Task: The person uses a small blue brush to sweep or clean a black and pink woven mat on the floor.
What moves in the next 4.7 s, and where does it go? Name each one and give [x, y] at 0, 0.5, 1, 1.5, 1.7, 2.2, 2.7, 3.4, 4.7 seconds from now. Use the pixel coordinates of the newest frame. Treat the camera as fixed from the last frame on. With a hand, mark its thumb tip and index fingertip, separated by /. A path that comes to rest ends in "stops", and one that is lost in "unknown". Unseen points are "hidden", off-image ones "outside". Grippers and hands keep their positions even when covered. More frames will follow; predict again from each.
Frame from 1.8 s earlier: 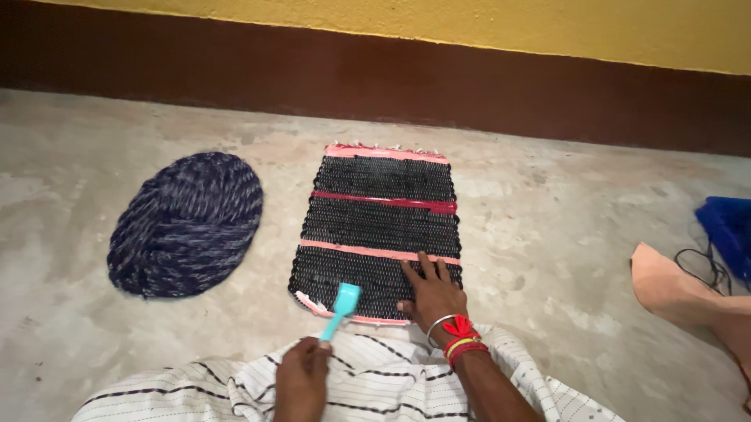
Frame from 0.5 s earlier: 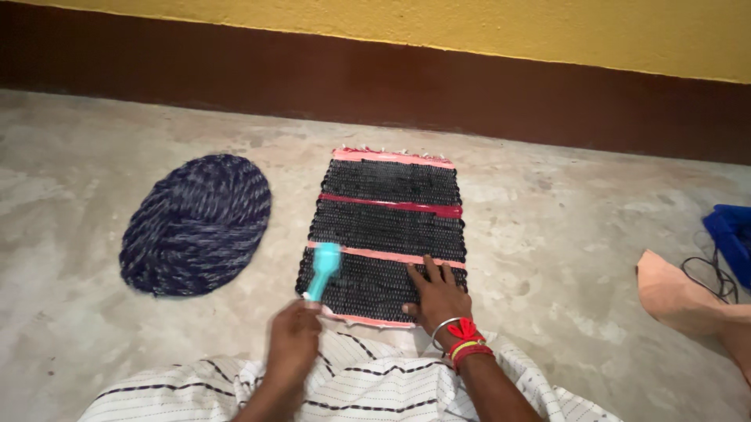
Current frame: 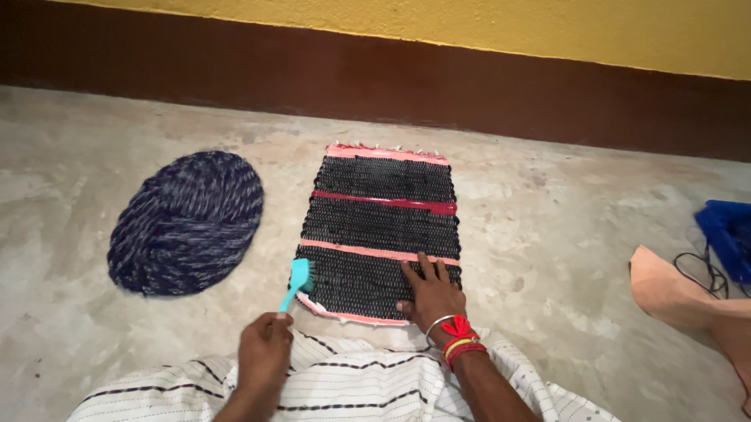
small light blue brush: [295, 287] [357, 293] [291, 277] [321, 273] [293, 269] [356, 264] [322, 253] [290, 247] [365, 242]
left hand: [283, 319]/[293, 325] [341, 331]/[349, 335] [284, 307]/[292, 314] [307, 300]/[313, 307] [281, 296]/[288, 304] [344, 292]/[348, 294] [312, 282]/[320, 289] [284, 274]/[291, 281] [356, 266]/[363, 273]

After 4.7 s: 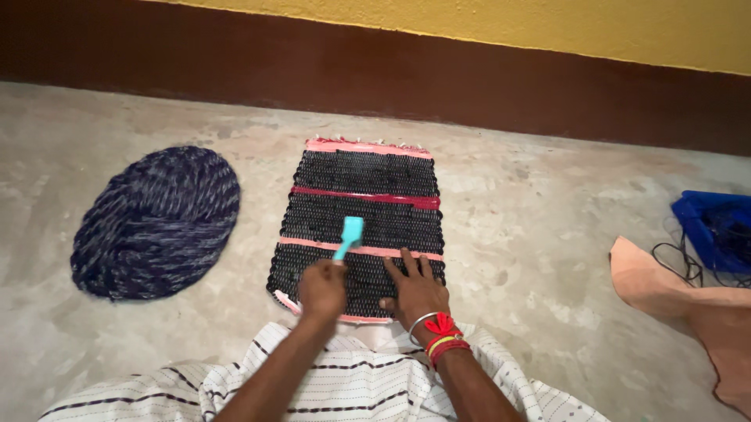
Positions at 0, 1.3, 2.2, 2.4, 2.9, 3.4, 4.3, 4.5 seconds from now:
small light blue brush: [349, 240] [286, 221] [301, 215] [360, 221] [286, 210] [353, 209] [347, 214] [298, 206]
left hand: [339, 265]/[347, 271] [279, 244]/[287, 247] [297, 235]/[301, 241] [354, 241]/[358, 248] [278, 228]/[283, 233] [342, 228]/[347, 234] [334, 234]/[341, 238] [289, 224]/[292, 229]

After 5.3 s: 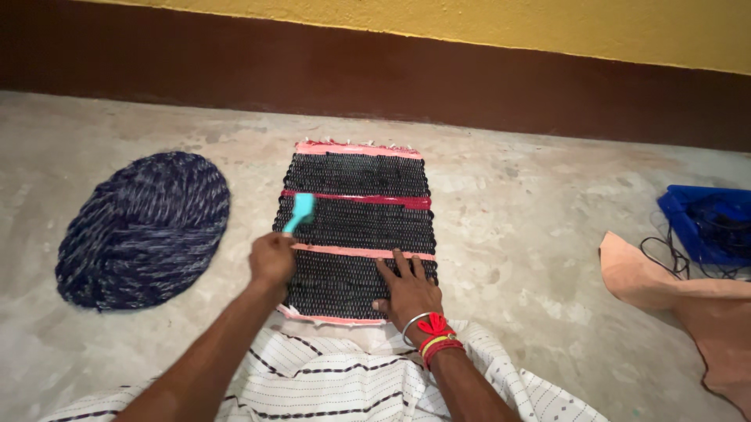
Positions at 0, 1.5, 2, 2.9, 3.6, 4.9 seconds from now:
small light blue brush: [298, 216] [307, 225] [278, 219] [300, 233] [255, 248] [343, 254]
left hand: [287, 238]/[292, 242] [300, 250]/[307, 255] [277, 244]/[283, 252] [297, 262]/[304, 265] [251, 276]/[258, 280] [342, 284]/[346, 275]
right hand: [374, 307]/[379, 259] [374, 307]/[378, 259] [375, 306]/[378, 259] [374, 307]/[377, 258] [375, 307]/[378, 258] [359, 269]/[357, 280]

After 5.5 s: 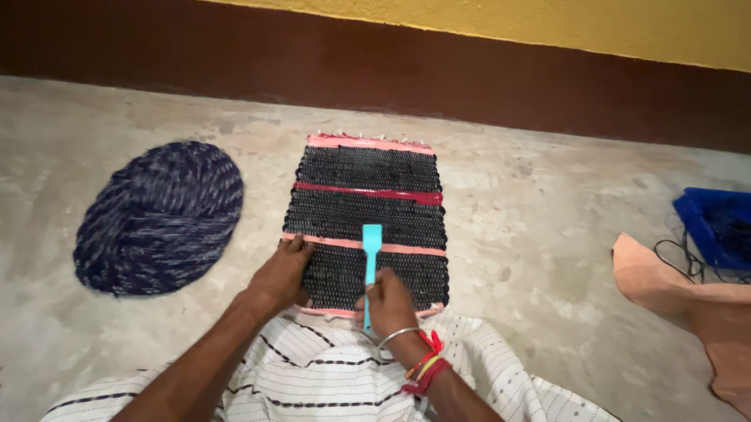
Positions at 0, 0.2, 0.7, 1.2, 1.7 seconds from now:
small light blue brush: [372, 258] [351, 268] [451, 278] [424, 238] [369, 234]
left hand: [304, 306]/[313, 240] [303, 299]/[310, 245] [303, 303]/[306, 257] stops
right hand: [369, 283]/[369, 286] [357, 298]/[358, 302] [457, 302]/[460, 304] [440, 262]/[449, 259] [378, 259]/[386, 262]

